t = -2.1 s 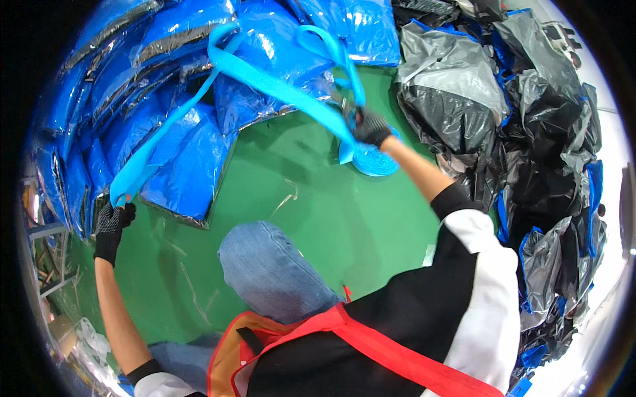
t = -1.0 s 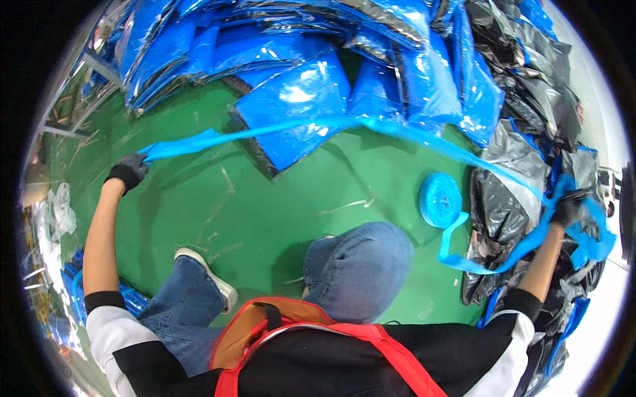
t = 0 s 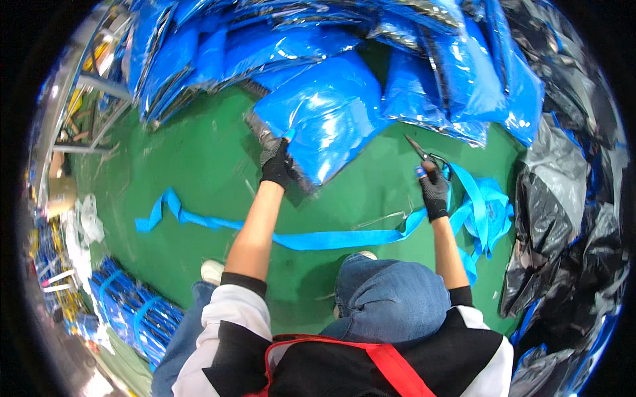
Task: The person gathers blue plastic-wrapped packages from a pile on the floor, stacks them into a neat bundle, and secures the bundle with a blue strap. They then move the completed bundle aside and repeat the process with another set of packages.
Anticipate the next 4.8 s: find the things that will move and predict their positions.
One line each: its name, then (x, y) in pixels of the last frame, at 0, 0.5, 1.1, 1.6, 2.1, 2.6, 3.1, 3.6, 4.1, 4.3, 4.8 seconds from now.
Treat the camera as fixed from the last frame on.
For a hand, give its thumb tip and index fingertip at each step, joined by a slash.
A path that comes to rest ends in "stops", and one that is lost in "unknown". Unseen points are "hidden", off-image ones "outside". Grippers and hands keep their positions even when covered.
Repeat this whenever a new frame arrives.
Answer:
light blue strap: (333, 239) (333, 239) (348, 202) (378, 201) (408, 206) (434, 199) (434, 199) (434, 199) (378, 215) (375, 216) (381, 214)
black-handled scissors: (427, 159) (430, 163) (430, 163) (420, 166) (440, 177) (446, 158) stops
blue plastic-wrapped package: (323, 117) (298, 206) (287, 190) (287, 190) (287, 190) (287, 190) (287, 190) hidden hidden hidden hidden
blue plastic-wrapped package: (470, 71) (470, 71) (470, 71) (470, 71) (470, 71) (472, 78) (356, 183) (282, 197) (282, 197) (284, 193) (299, 176)
left hand: (289, 138)/(289, 144) (242, 211)/(240, 201) (230, 207)/(221, 187) (299, 217)/(286, 188) (390, 216)/(392, 204) (380, 215)/(381, 196) (312, 180)/(298, 157) (245, 201)/(235, 192) (201, 197)/(207, 187) (141, 198)/(139, 199) (282, 167)/(292, 128)
right hand: (416, 168)/(427, 160) (347, 215)/(342, 204) (354, 213)/(365, 186) (422, 172)/(439, 171) (449, 176)/(448, 179) (445, 119)/(455, 104) (414, 209)/(398, 199) (312, 223)/(333, 201) (309, 232)/(335, 194) (308, 229)/(334, 195) (303, 259)/(312, 206)

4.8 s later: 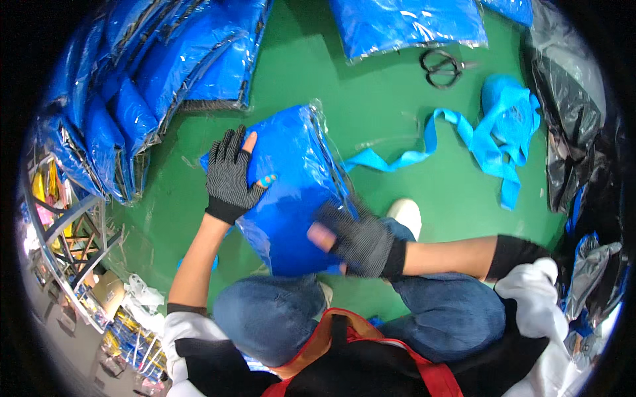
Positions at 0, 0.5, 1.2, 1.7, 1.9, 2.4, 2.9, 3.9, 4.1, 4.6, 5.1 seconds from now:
blue plastic-wrapped package: (288, 189) (295, 185) (279, 163) (279, 163) hidden hidden hidden hidden hidden hidden hidden
blue plastic-wrapped package: hidden hidden hidden outside (228, 101) (177, 84) hidden hidden hidden hidden hidden
blue plastic-wrapped package: hidden hidden hidden outside outside (245, 92) (222, 92) (296, 217) (279, 206) (295, 162) (319, 176)
left hand: (269, 175)/(253, 131) (290, 170)/(265, 135) (184, 99)/(173, 90) (122, 58)/(129, 46) (200, 169)/(192, 155) (158, 146)/(182, 131) (169, 118)/(190, 115) (266, 241)/(257, 232) (246, 238)/(211, 219) (287, 164)/(271, 129) (281, 149)/(267, 122)
right hand: (336, 254)/(318, 210) (343, 254)/(309, 226) (359, 86)/(344, 62) outside (452, 34)/(452, 18) (357, 48)/(359, 36) (258, 52)/(283, 62) (330, 209)/(336, 178) (320, 213)/(341, 168) (322, 190)/(345, 182) (346, 246)/(351, 250)

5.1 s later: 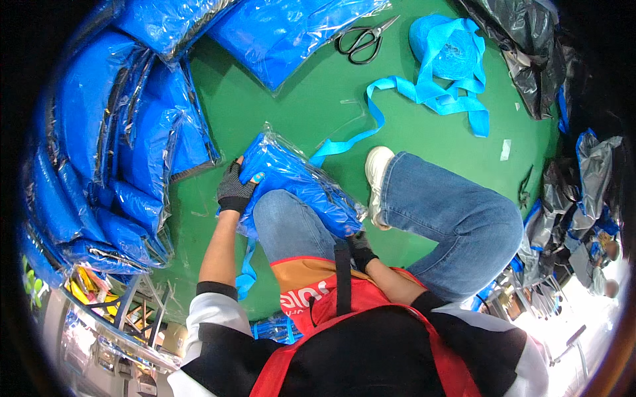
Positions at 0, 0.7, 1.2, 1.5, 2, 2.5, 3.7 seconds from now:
blue plastic-wrapped package: (296, 187) (287, 185) (279, 179) (279, 179) (279, 179) (279, 179) hidden
blue plastic-wrapped package: (174, 22) (174, 22) outside (239, 59) (206, 74) hidden hidden
blue plastic-wrapped package: (288, 32) (288, 32) (298, 5) outside (279, 104) (289, 89) (280, 230)
left hand: (261, 176)/(241, 157) (256, 174)/(240, 160) (176, 37)/(168, 38) (227, 122)/(222, 116) (195, 123)/(212, 105) (249, 118)/(219, 111) (272, 267)/(269, 257)
right hand: (344, 225)/(353, 224) (329, 222)/(341, 217) (316, 34)/(322, 25) (433, 81)/(451, 66) (356, 110)/(338, 92) (347, 71)/(344, 67) (315, 226)/(309, 190)

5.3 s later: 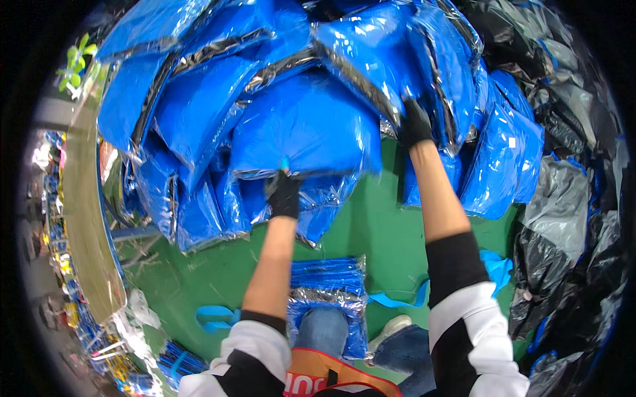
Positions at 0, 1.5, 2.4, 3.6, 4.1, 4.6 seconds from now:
blue plastic-wrapped package: (370, 62) (296, 316) (322, 309) (338, 300) (347, 302) (347, 302)
blue plastic-wrapped package: (494, 159) (494, 159) (494, 159) (481, 160) (470, 192) (386, 175)
left hand: (286, 166)/(279, 161) (233, 345)/(246, 332) (332, 311)/(319, 274) (325, 297)/(312, 267) (343, 219)/(335, 195) (352, 150)/(356, 159)
right hand: (398, 115)/(401, 97) (350, 356)/(358, 318) (340, 347)/(368, 331) (496, 184)/(518, 199) (489, 216)/(490, 211) (425, 207)/(428, 201)

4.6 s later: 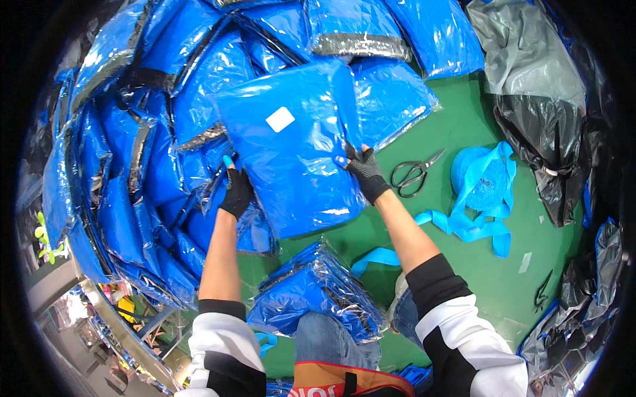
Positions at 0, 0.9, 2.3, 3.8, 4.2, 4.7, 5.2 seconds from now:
blue plastic-wrapped package: (293, 149) (228, 320) (320, 330) hidden hidden hidden hidden
blue plastic-wrapped package: hidden hidden hidden (289, 360) (304, 337) (301, 334) (304, 325)
left hand: (231, 162)/(256, 158) (184, 316)/(198, 288) (287, 317)/(256, 300) (262, 386)/(259, 366) (277, 369)/(280, 354) (279, 360)/(258, 353) (284, 335)/(260, 304)
right hand: (338, 158)/(351, 144) (298, 296)/(284, 240) (342, 342)/(364, 313) (350, 377)/(338, 357) (333, 344)/(352, 295) (325, 352)/(345, 303) (332, 348)/(356, 311)

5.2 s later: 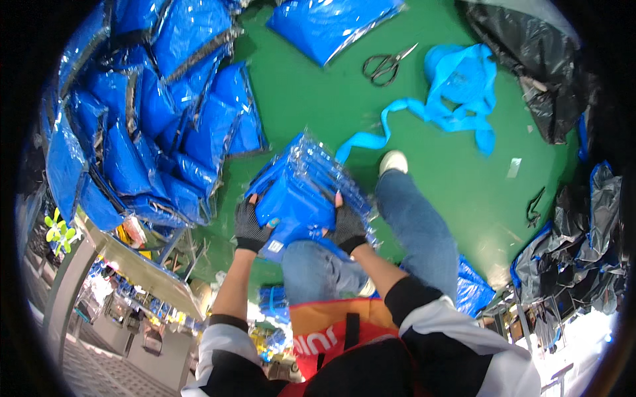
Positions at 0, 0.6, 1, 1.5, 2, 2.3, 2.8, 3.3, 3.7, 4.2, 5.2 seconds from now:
light blue strap: (383, 140) (383, 140) (383, 140) (383, 140) (383, 140) (383, 140) (383, 140) (381, 130) (351, 174) (265, 227) (351, 222)
blue plastic-wrapped package: (296, 208) (297, 192) (293, 208) (304, 199) (280, 189) (286, 176) (298, 176) (292, 191) stops
left hand: (278, 219)/(254, 194) (292, 204)/(266, 179) (279, 228)/(281, 221) (281, 207)/(274, 213) (268, 191)/(250, 179) (267, 177)/(261, 170) (289, 160)/(280, 151) (231, 212)/(237, 218) (269, 218)/(274, 213) (232, 289)/(238, 282) (315, 261)/(316, 267)
right hand: (323, 229)/(341, 190) (332, 207)/(344, 181) (311, 202)/(326, 157) (317, 177)/(334, 161) (287, 172)/(290, 143) (285, 153)/(293, 146) (333, 197)/(358, 180) (394, 122)/(393, 135) (388, 137)/(377, 132) (316, 199)/(311, 181) (422, 110)/(413, 107)

